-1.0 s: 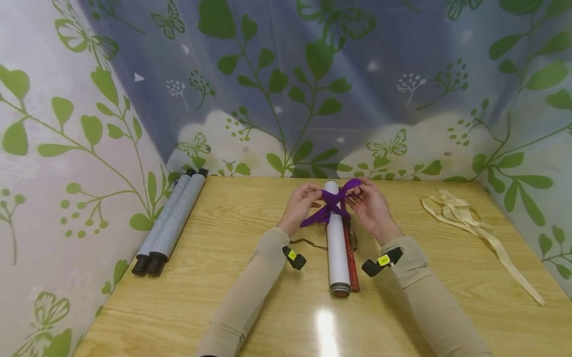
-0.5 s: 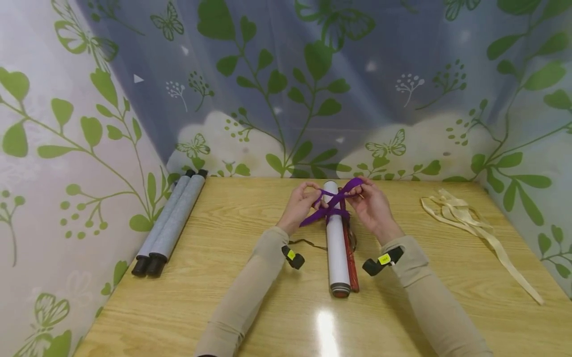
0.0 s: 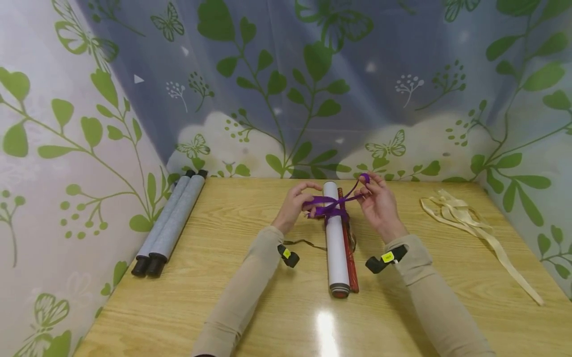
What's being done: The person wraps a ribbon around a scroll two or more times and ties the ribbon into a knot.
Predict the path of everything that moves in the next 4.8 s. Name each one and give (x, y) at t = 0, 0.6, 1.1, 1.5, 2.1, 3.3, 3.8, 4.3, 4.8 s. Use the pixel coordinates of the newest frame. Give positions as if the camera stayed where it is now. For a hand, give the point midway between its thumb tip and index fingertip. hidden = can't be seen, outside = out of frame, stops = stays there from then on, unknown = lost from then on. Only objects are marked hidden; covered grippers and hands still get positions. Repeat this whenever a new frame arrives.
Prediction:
purple ribbon: (334, 206) (335, 205) (334, 206) (336, 214) (334, 217) stops
left hand: (316, 193) (296, 180) (286, 187) (277, 195) (280, 190) (326, 214) (315, 213) (314, 207) (307, 209)
right hand: (363, 177) (369, 177) (378, 180) (402, 186) (409, 190) (343, 217) (346, 222) (349, 226) (346, 217)

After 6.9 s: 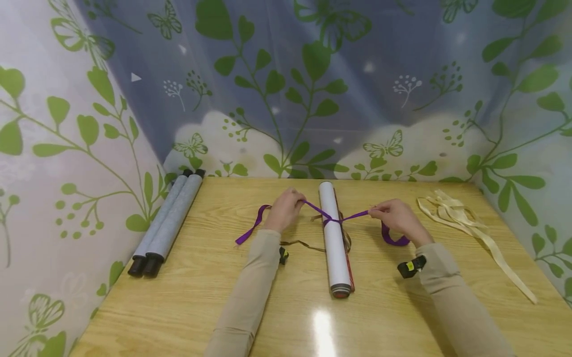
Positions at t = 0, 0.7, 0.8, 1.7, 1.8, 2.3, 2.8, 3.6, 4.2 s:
left hand: (305, 200) (323, 196) (323, 195) (325, 192) (325, 192) (326, 195) stops
right hand: (366, 212) (366, 181) (367, 180) (355, 185) (352, 183) (352, 172) (339, 160) (331, 184) (328, 194)

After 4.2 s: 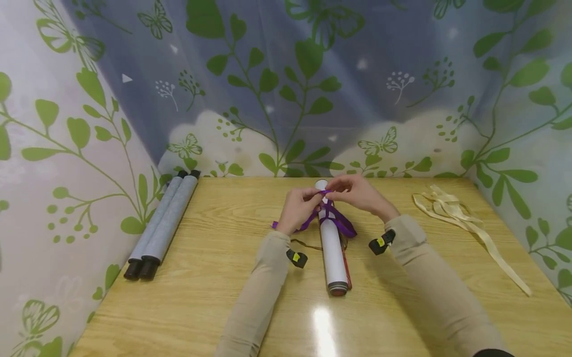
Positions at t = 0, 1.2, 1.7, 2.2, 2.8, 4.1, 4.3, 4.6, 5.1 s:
left hand: (323, 194) (307, 201) (301, 186) (313, 203) (328, 218) (321, 189) (320, 189) stops
right hand: (324, 192) (326, 189) (326, 189) (327, 188) (326, 187) (328, 204) (329, 219) (325, 223) (339, 230)

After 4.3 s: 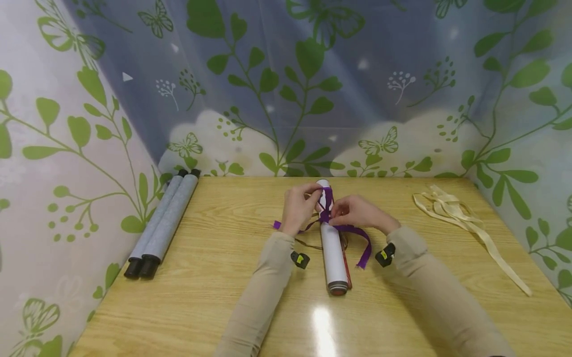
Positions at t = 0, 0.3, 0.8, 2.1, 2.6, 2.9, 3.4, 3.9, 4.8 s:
right hand: (329, 218) (326, 222) (339, 230) (369, 228) (340, 216) (331, 220) (334, 213) stops

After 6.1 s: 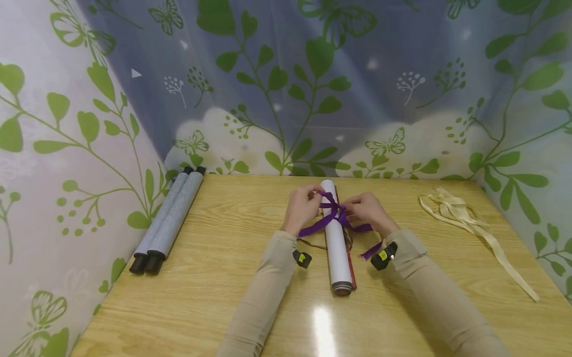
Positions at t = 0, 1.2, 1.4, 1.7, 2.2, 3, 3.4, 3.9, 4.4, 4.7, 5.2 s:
left hand: (320, 193) (324, 203) (317, 195) (317, 192) (323, 203) (324, 208) (324, 211) (319, 209) (316, 208) (312, 206) (307, 207)
right hand: (340, 205) (338, 211) (337, 209) (334, 209) (335, 209) (345, 203) (350, 203) (351, 213) (356, 217) (356, 214) (362, 216)

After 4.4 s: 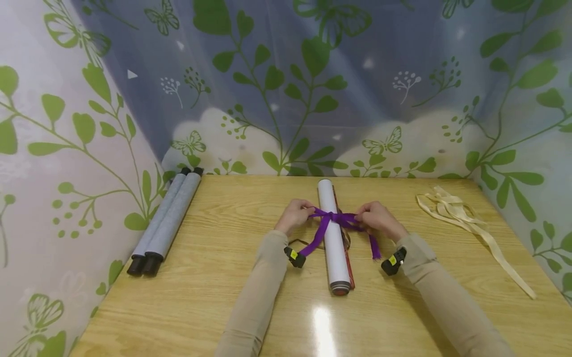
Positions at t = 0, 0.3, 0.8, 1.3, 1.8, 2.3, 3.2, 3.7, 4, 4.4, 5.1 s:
white rolled scroll with red rod: (333, 237) (333, 237) (333, 237) (333, 237) (333, 237) (333, 237) (333, 237) (333, 234) (333, 234) (328, 233) (315, 232)
left hand: (314, 208) (309, 206) (305, 207) (302, 203) (298, 190) (308, 199) (311, 204) (332, 218) (335, 222) (331, 220) (317, 218)
right hand: (353, 216) (354, 213) (360, 215) (360, 214) (356, 198) (353, 198) (347, 206) (344, 208) (340, 210) (335, 214) (329, 217)

